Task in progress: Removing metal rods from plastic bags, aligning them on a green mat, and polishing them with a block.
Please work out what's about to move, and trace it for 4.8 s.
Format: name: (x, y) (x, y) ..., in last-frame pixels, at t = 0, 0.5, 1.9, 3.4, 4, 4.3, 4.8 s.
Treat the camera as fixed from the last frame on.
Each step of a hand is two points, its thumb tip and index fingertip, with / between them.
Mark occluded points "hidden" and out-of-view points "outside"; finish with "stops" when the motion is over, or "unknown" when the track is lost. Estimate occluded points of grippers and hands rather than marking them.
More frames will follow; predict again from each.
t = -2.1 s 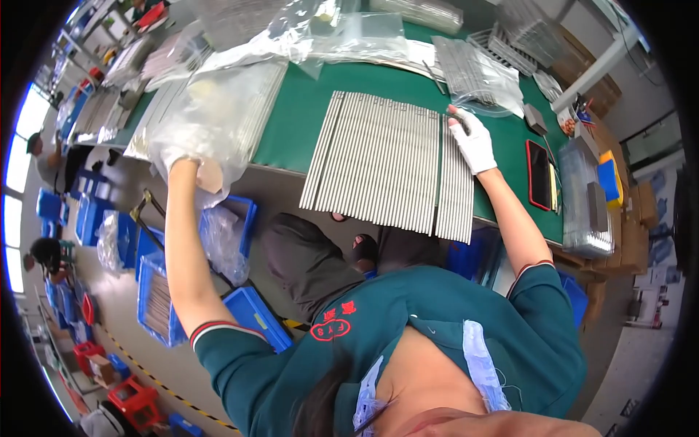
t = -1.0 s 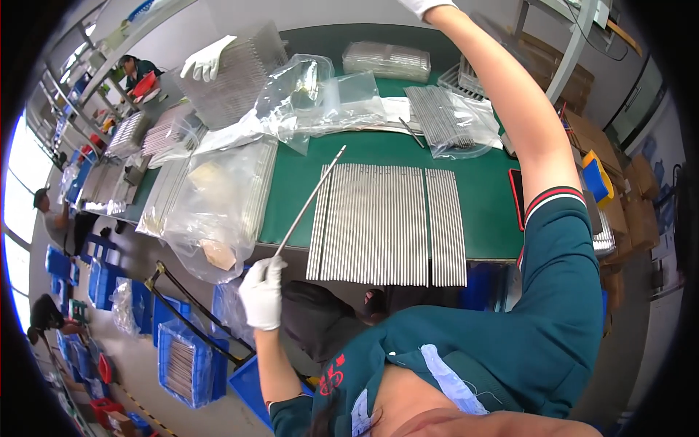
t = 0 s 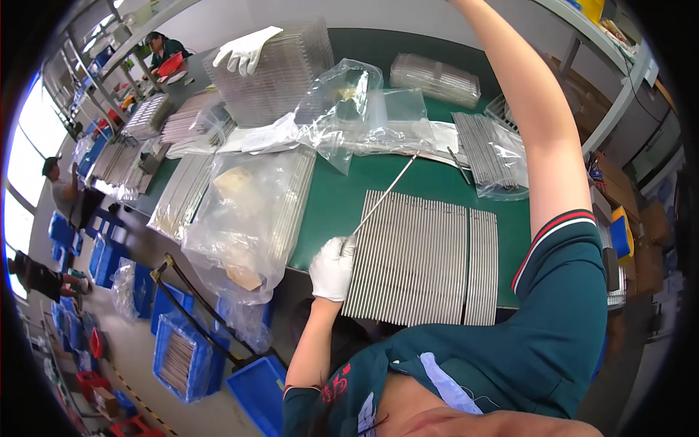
single metal rod: (382, 198) (389, 238) (454, 267) (330, 333) (330, 209) (345, 204) (346, 222)
left hand: (353, 239)/(347, 244) (337, 300)/(337, 302) (409, 320)/(402, 313) (371, 317)/(375, 293) (336, 269)/(332, 252) (346, 256)/(334, 239) (344, 266)/(335, 251)
right hand: outside (446, 172)/(430, 165) (509, 210)/(495, 200) (428, 286)/(416, 267) (468, 37)/(462, 32) outside outside

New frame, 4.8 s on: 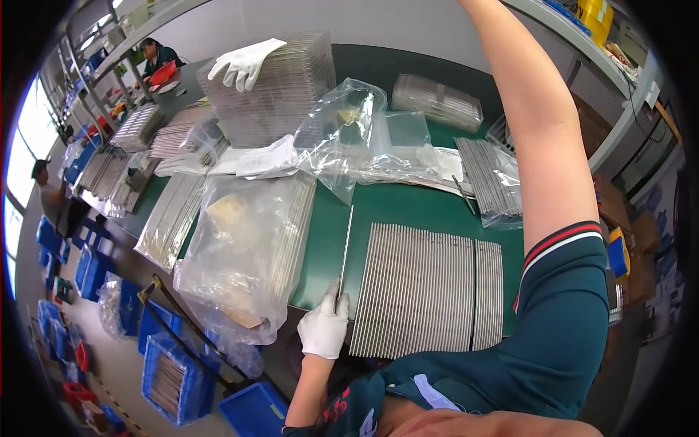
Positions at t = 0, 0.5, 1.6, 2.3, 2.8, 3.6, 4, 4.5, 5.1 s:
row of metal rods: (430, 291) (430, 291) (439, 297) (444, 299) (438, 296) (436, 297) (436, 299) (443, 298) (442, 295)
left hand: (344, 299)/(334, 283) (342, 285)/(329, 272) (377, 287)/(352, 262) (392, 358)/(378, 314) (378, 365)/(360, 319) (369, 359)/(357, 333) (371, 360)/(360, 339) (389, 361)/(374, 318) (432, 362)/(439, 312)
right hand: outside (468, 219)/(460, 182) (473, 335)/(470, 297) (461, 337)/(454, 295) (406, 334)/(384, 297) (386, 235)/(379, 207) (389, 237)/(377, 216) (493, 280)/(496, 249) (496, 265)/(500, 244)

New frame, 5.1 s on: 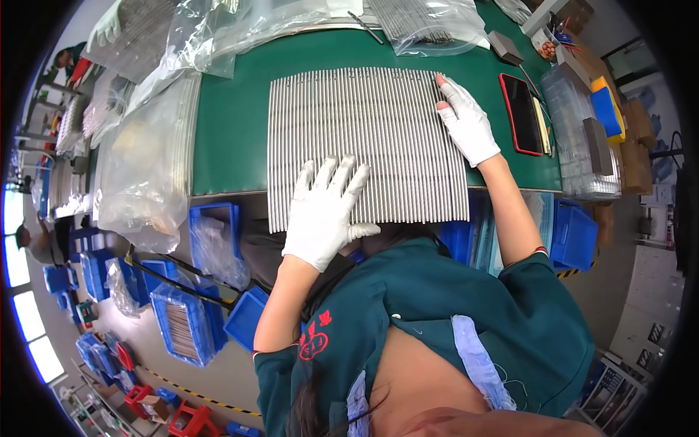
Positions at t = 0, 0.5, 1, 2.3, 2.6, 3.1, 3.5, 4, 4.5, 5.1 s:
left hand: (374, 230)/(363, 164) (397, 229)/(398, 173) (347, 260)/(339, 244) (410, 225)/(419, 219) (411, 219)/(424, 219) (379, 231)/(393, 228) (353, 233)/(365, 232) (334, 238)/(348, 236) (315, 243)/(328, 238) (298, 249)/(311, 245)
right hand: (436, 102)/(438, 78) (426, 104)/(422, 78) (466, 74)/(467, 56) (443, 85)/(446, 61) (442, 89)/(450, 65) (447, 94)/(449, 68) (456, 92)/(457, 67) (460, 93)/(462, 68) stops

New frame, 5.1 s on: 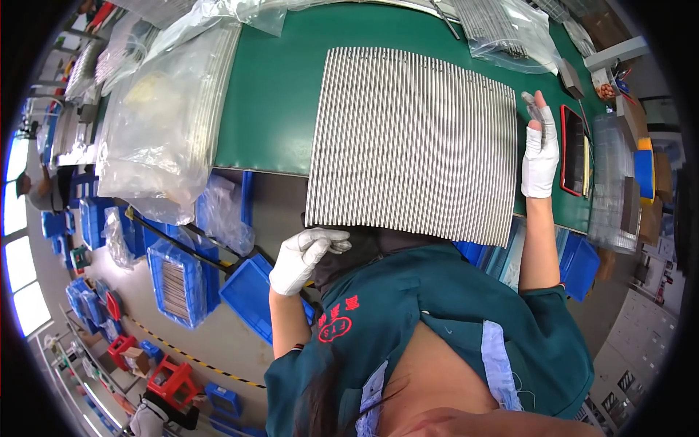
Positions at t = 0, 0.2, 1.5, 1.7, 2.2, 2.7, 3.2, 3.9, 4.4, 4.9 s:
left hand: (326, 239)/(339, 236) (311, 240)/(322, 234) (433, 251)/(445, 248) (429, 245)/(442, 240) (405, 242)/(416, 235) (388, 238)/(400, 234) (349, 260)/(361, 251) (246, 237)/(267, 209) (233, 218)/(240, 189) (316, 212)/(302, 174)
right hand: (528, 118)/(536, 94) (529, 119)/(536, 95) (521, 116)/(536, 92) (521, 117)/(536, 93) (527, 120)/(543, 96) (530, 120)/(545, 97) (527, 119)/(547, 97) (477, 139)/(500, 94) (510, 118)/(537, 92) (448, 130)/(450, 76)

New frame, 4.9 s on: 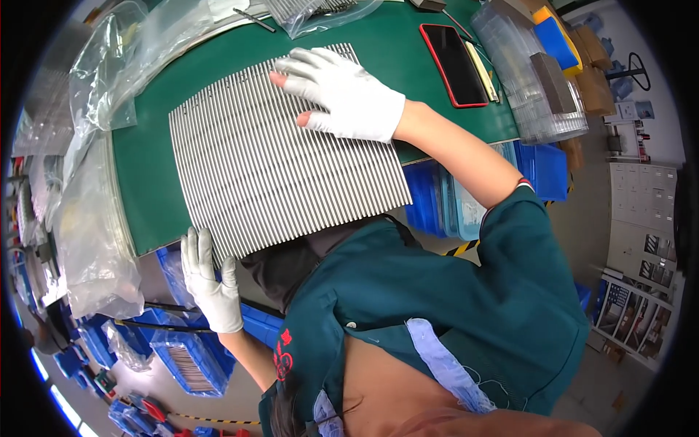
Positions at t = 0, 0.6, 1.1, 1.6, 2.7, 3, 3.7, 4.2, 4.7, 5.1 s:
left hand: (230, 255)/(202, 230) (227, 256)/(197, 230) (231, 255)/(200, 230) (229, 254)/(199, 229) (236, 249)/(204, 225) (231, 251)/(204, 227) (236, 245)/(209, 225) (217, 267)/(197, 251) (217, 255)/(198, 240) (221, 262)/(207, 238)
right hand: (294, 123)/(272, 72) (338, 110)/(317, 69) (296, 127)/(271, 87) (314, 119)/(291, 75) (273, 153)/(236, 121) (305, 141)/(268, 106) (318, 131)/(279, 97) (204, 206)/(168, 185) (253, 186)/(213, 166) (198, 186)/(169, 164)

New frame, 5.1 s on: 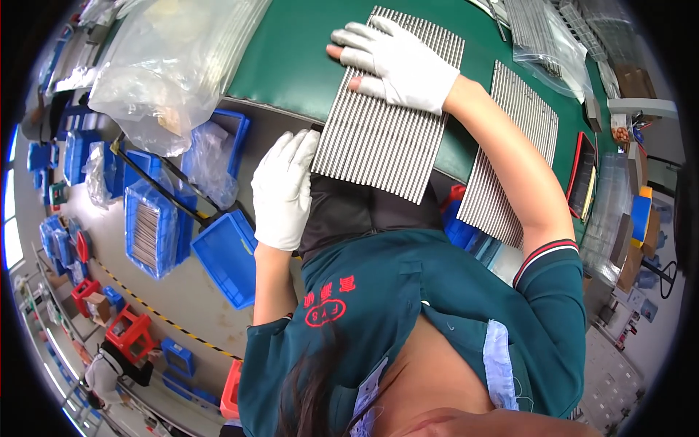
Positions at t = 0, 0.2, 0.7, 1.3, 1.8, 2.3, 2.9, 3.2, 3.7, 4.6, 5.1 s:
row of metal rods: (426, 122) (427, 120) (438, 126) (436, 121) (439, 118) (432, 118) (443, 123) (444, 124) (449, 123) (442, 117) (427, 115)
left hand: (304, 168)/(315, 136) (303, 169)/(315, 138) (291, 160)/(299, 130) (279, 163)/(275, 130) (287, 153)/(280, 120) (315, 141)/(300, 109) (300, 140)/(291, 110) (291, 139)/(284, 107) (291, 138)/(286, 109) (291, 139)/(286, 105) (297, 140)/(287, 104)
right hand: (348, 86)/(332, 43) (358, 72)/(344, 32) (396, 85)/(378, 46) (357, 194)/(320, 145) (346, 192)/(309, 130) (455, 217)/(446, 155) (422, 212)/(411, 155) (443, 220)/(435, 166) (410, 222)/(396, 164) (476, 221)/(477, 160) (440, 218)/(438, 164)

